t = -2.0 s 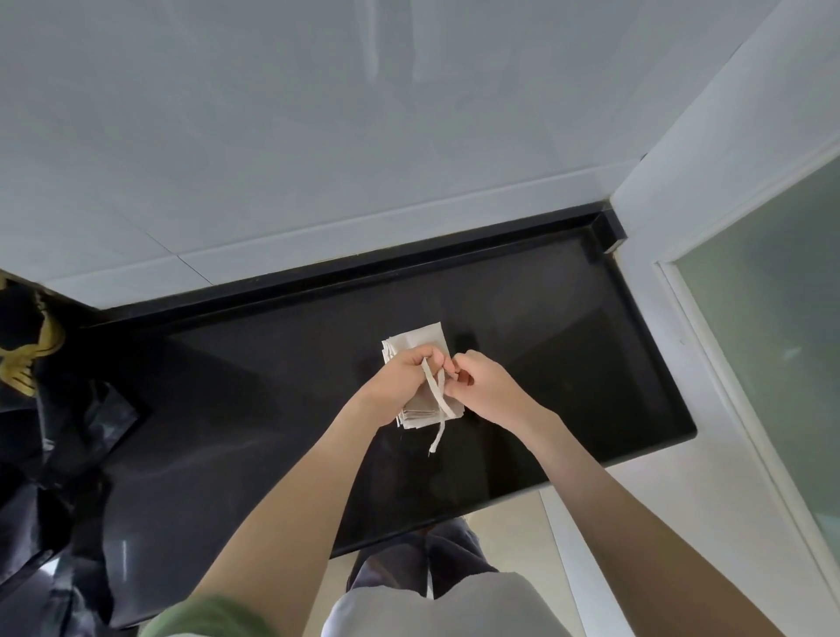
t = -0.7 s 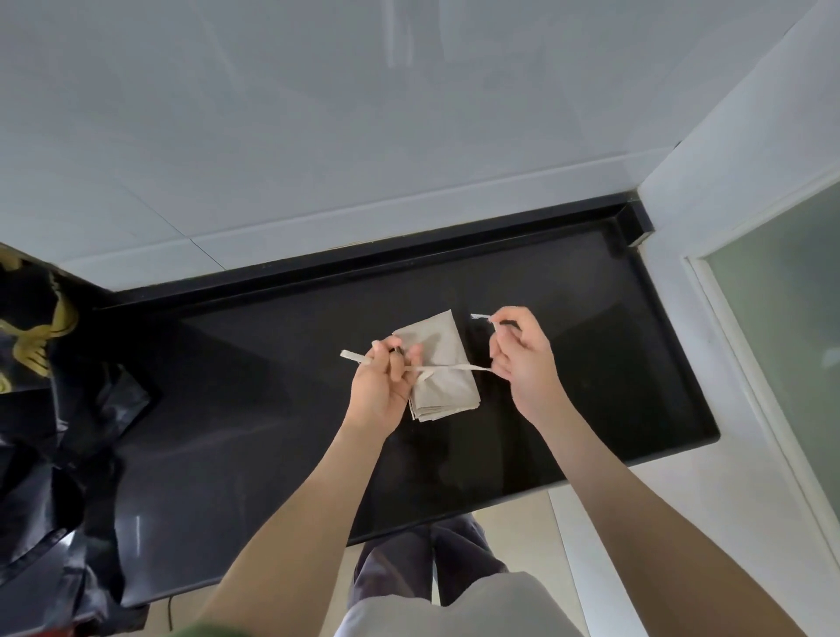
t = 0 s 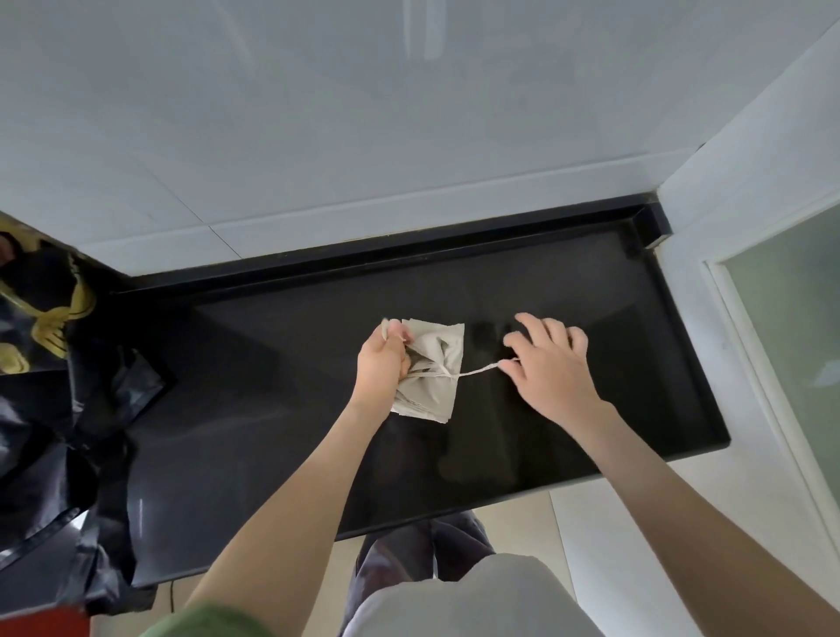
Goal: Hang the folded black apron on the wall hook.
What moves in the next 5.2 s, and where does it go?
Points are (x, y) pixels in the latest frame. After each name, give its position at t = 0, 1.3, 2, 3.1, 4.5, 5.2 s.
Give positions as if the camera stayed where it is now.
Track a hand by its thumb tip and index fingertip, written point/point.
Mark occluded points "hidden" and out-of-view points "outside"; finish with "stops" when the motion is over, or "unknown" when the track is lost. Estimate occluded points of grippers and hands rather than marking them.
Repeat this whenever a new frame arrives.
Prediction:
folded beige apron: (427, 370) (415, 381) (415, 390) (417, 376) (405, 360) (400, 366)
left hand: (397, 324)/(409, 341) (364, 373)/(377, 366) (407, 372)/(400, 390) (410, 361)/(390, 380) (390, 341)/(386, 361) (388, 339)/(399, 353)
right hand: (510, 364)/(515, 348) (438, 320)/(441, 334) (426, 376)/(426, 374) (466, 382)/(466, 392) (427, 343)/(421, 318) (408, 352)/(400, 323)

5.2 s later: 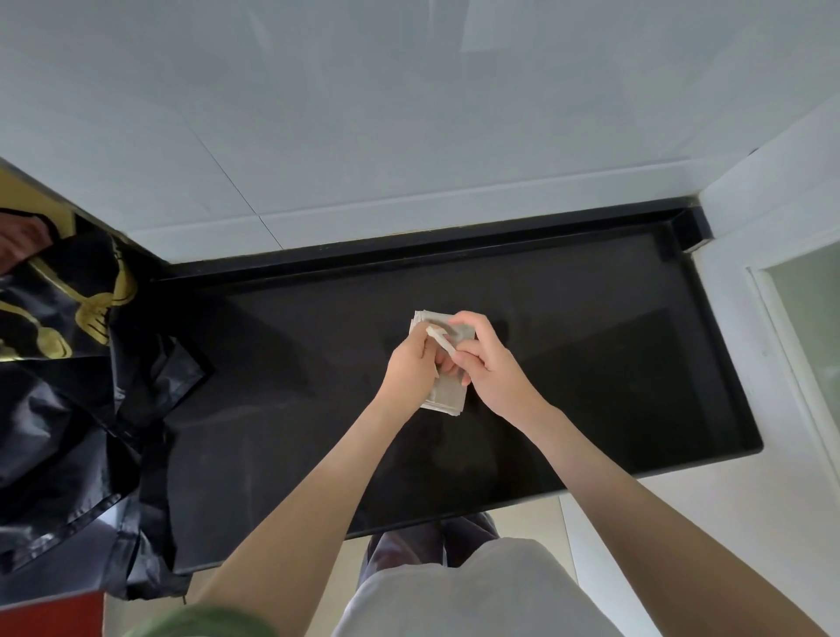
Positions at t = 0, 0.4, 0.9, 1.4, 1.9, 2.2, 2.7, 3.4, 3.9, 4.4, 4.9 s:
folded beige apron: (442, 364) (440, 363) (443, 362) (443, 363) (444, 367) (446, 368) (446, 374) (438, 376) (439, 379) (462, 345) (486, 263)
left hand: (429, 336)/(441, 350) (454, 346)/(463, 359) (433, 340)/(440, 345) (432, 341)/(445, 361) (443, 353)/(441, 351) (442, 368)/(436, 374) (428, 356)/(424, 366) (407, 368)/(403, 380) (433, 334)/(398, 349) (411, 278)/(451, 316) (428, 202)/(460, 236)
right hand: (451, 350)/(445, 321) (455, 349)/(442, 316) (469, 350)/(457, 335) (450, 358)/(444, 369) (463, 353)/(459, 377) (460, 348)/(465, 375) (472, 365)/(474, 370) (495, 361)/(489, 373) (456, 354)/(456, 353) (472, 321)/(450, 308) (520, 168)/(525, 227)

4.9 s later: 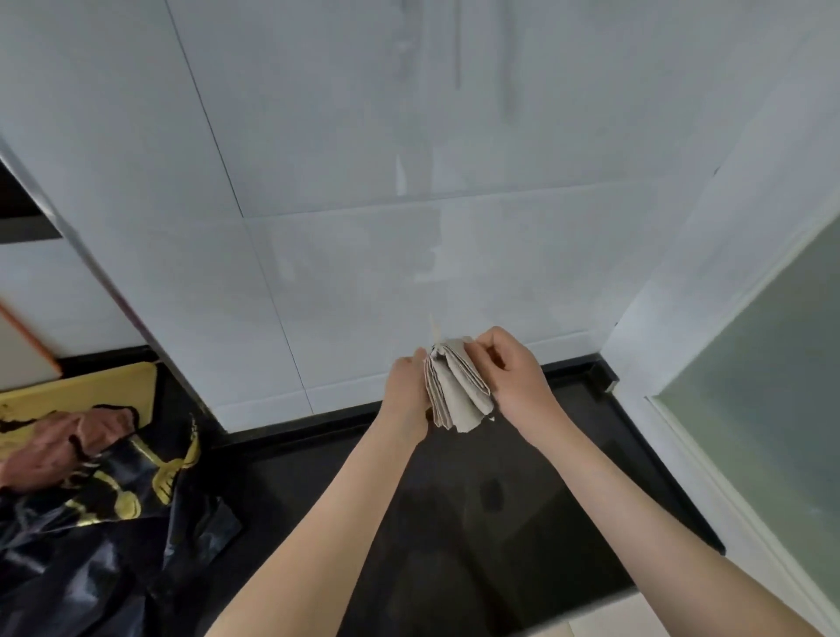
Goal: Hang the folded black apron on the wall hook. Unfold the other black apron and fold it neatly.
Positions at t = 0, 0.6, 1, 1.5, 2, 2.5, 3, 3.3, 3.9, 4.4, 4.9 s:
folded beige apron: (457, 385) (552, 229) outside hidden hidden hidden hidden outside hidden hidden hidden
black apron with gold cutlery print: (105, 545) (105, 545) (105, 545) (105, 545) (105, 545) (105, 545) (105, 545) (105, 545) (105, 545) (105, 545) (90, 588)
left hand: (422, 360)/(442, 377) (533, 206)/(558, 213) outside unknown
right hand: (466, 339)/(474, 366) (541, 218)/(543, 224) outside unknown

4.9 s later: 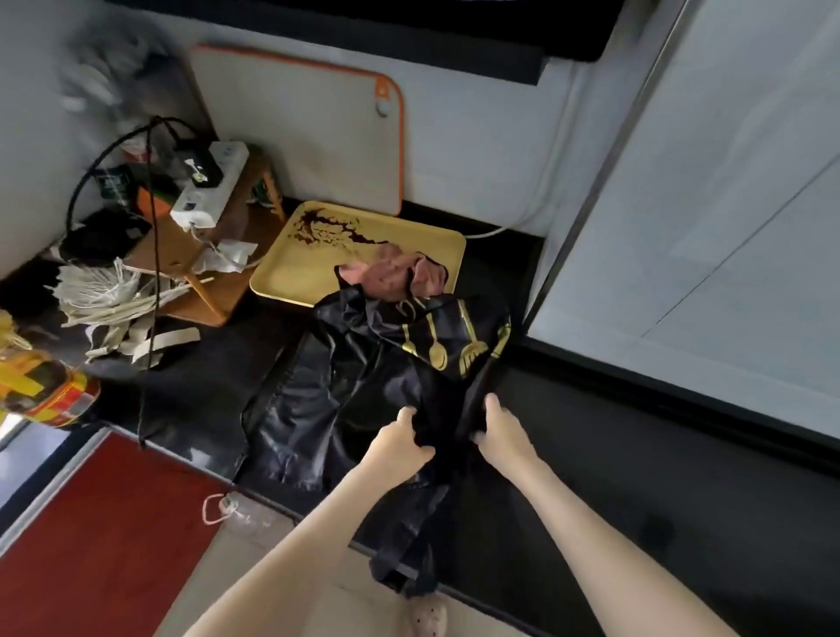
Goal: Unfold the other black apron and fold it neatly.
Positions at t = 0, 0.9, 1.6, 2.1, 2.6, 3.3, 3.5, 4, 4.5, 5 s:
black apron with gold cutlery print: (381, 401) outside hidden hidden outside outside hidden outside outside outside
left hand: (432, 447)/(411, 405) outside unknown
right hand: (478, 427)/(487, 396) outside unknown

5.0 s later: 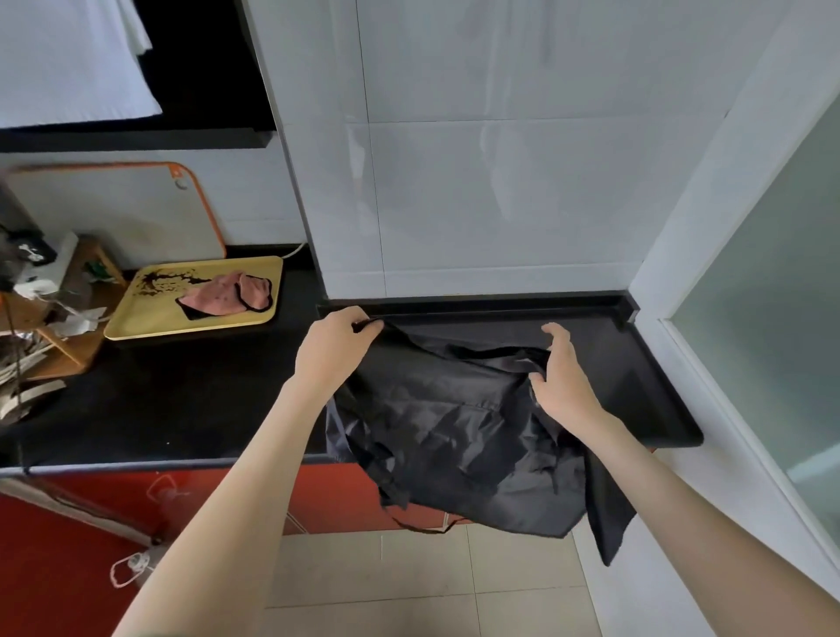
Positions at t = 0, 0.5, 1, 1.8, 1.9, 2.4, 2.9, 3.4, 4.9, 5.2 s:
black apron with gold cutlery print: (466, 433) (443, 426) (452, 428) (514, 405) (527, 394) (470, 366) (426, 372) (421, 381) (429, 385) (428, 386)
left hand: (378, 315)/(373, 329) (349, 335)/(366, 317) (393, 343)/(376, 367) (417, 326)/(389, 350) (413, 323)/(390, 340) (316, 321)/(302, 335) (329, 327)/(325, 304) (407, 381)/(392, 341) (404, 330)/(404, 339) (408, 338)/(405, 349)
right hand: (535, 372)/(541, 329) (553, 352)/(547, 357) (580, 375)/(566, 368) (629, 318)/(620, 302) (625, 295)/(619, 275) (487, 274)/(481, 248) (456, 306)/(444, 276) (447, 365)/(441, 313) (495, 356)/(497, 378) (498, 346)/(503, 360)

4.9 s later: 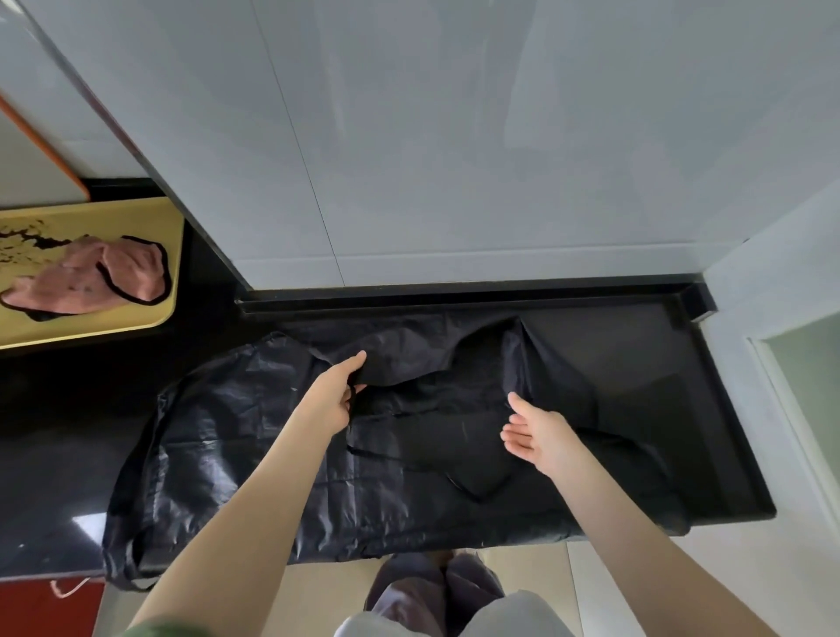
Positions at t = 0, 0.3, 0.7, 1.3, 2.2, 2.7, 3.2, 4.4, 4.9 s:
black apron with gold cutlery print: (407, 447) (405, 445) (412, 446) (423, 441) (402, 426) (399, 428) (399, 449) (407, 452) (391, 433)
left hand: (370, 353)/(371, 358) (377, 364)/(374, 370) (361, 367)/(351, 378) (347, 362)/(332, 374) (418, 375)/(405, 328) (328, 439)/(320, 441) (361, 562)/(365, 551) (345, 486)/(329, 440) (357, 432)/(319, 377)
right hand: (506, 396)/(505, 421) (511, 380)/(515, 391) (504, 385)/(514, 399) (628, 331)/(638, 314) (506, 360)/(514, 325) (536, 452)/(551, 441) (566, 553)/(562, 543) (519, 444)/(538, 408) (356, 429)/(373, 407)

